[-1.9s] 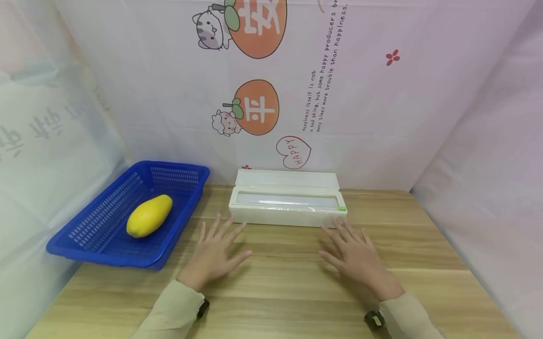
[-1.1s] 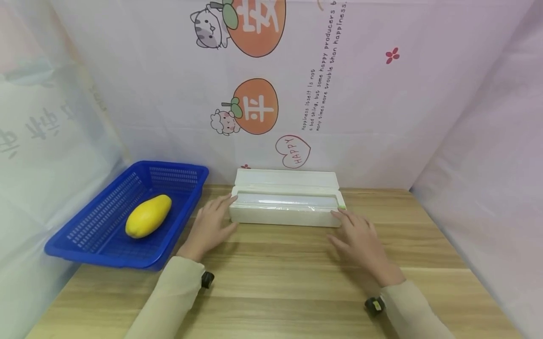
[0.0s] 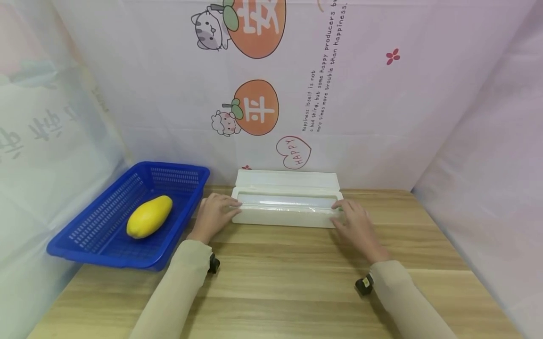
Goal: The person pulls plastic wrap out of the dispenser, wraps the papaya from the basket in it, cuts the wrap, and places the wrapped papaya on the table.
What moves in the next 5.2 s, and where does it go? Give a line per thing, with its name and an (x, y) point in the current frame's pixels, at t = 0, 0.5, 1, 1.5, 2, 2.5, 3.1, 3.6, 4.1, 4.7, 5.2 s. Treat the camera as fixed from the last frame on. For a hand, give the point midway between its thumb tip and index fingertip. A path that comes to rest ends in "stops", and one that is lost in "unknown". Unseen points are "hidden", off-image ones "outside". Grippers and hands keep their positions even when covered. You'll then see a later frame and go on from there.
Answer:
clear plastic wrap sheet: (287, 208) (288, 206) (288, 203) (288, 202) (289, 200) (288, 198) (289, 195) (289, 191) (290, 187) (290, 182) (291, 178)
left hand: (246, 208) (246, 205) (246, 199) (247, 196) (246, 193) (245, 188) (244, 182) (243, 175) (241, 168) (241, 158) (239, 151)
right hand: (338, 213) (340, 212) (341, 208) (341, 203) (343, 199) (344, 195) (346, 188) (348, 182) (351, 175) (355, 167) (359, 160)

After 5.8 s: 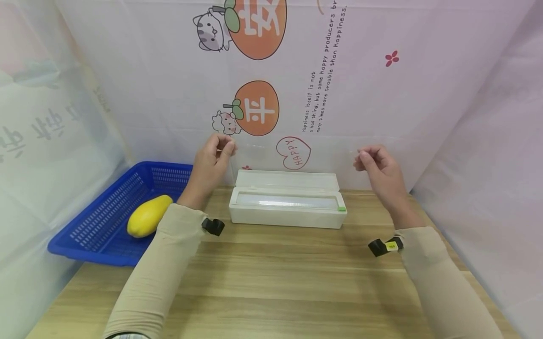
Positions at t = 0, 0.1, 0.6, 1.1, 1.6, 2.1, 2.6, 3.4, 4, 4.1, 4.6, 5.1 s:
clear plastic wrap sheet: (292, 173) (292, 172) (293, 168) (294, 163) (295, 158) (296, 156) (296, 165) (298, 192) (299, 226) (298, 232) (295, 245) (291, 253)
left hand: (239, 143) (238, 141) (236, 132) (235, 124) (233, 115) (232, 112) (227, 129) (231, 170) (243, 209) (246, 218) (248, 253) (247, 281)
right hand: (364, 153) (365, 152) (369, 143) (375, 136) (380, 128) (384, 125) (389, 140) (383, 185) (372, 216) (371, 221) (369, 253) (366, 287)

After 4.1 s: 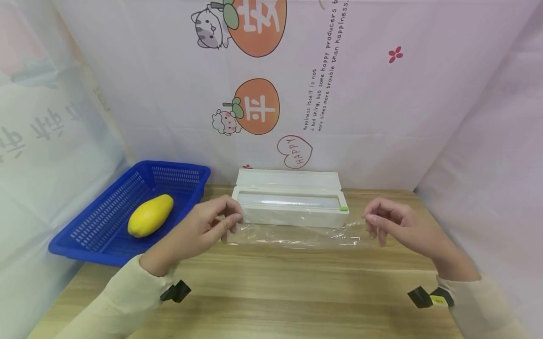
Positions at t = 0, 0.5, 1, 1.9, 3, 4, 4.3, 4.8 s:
clear plastic wrap sheet: (299, 233) (296, 246) (292, 254) (290, 260) stops
left hand: (245, 219) (248, 254) (247, 282) (239, 307) (241, 280) (195, 202) (174, 187) (165, 188)
right hand: (374, 222) (371, 255) (368, 289) (359, 312) (343, 284) stops

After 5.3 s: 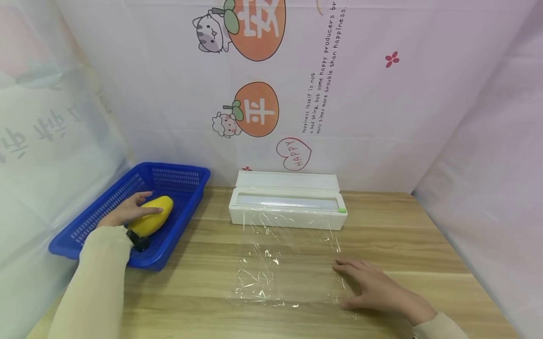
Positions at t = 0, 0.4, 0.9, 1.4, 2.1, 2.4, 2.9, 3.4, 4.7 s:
yellow papaya: (152, 218) (152, 217) (150, 209) (154, 191) (189, 181) (211, 189) (250, 214) (277, 241) (293, 263)
left hand: (161, 201) (161, 207) (160, 198) (162, 181) (198, 173) (220, 182) (258, 209) (287, 237) (301, 260)

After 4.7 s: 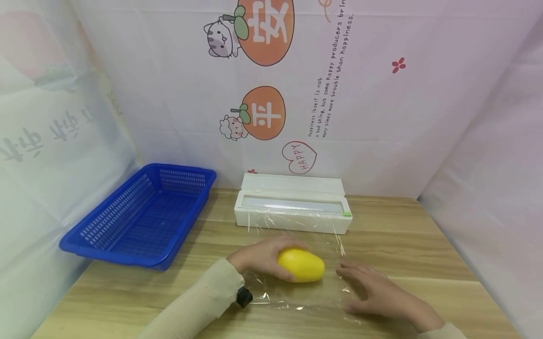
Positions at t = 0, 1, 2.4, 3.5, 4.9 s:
clear plastic wrap sheet: (295, 264) (295, 264) (296, 261) (299, 256) (298, 250)
left hand: (306, 263) (298, 251) (255, 308) (253, 280) (259, 249)
right hand: (345, 289) (351, 284) (357, 324) (365, 300) (350, 281)

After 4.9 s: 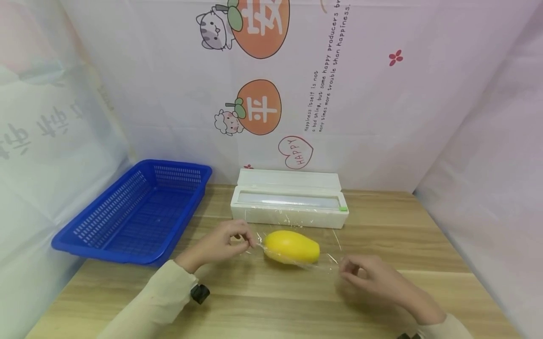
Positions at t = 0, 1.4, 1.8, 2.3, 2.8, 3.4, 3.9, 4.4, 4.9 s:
clear plastic wrap sheet: (295, 246) (293, 239) (291, 238) (291, 239) (294, 239) (295, 238) (291, 236) stops
left hand: (256, 245) (268, 223) (266, 219) (268, 224) (276, 231) (284, 243) (282, 243) (282, 242) (282, 237)
right hand: (347, 276) (337, 235) (334, 235) (332, 238) (332, 242) (339, 226) (305, 247) (307, 246) (307, 241)

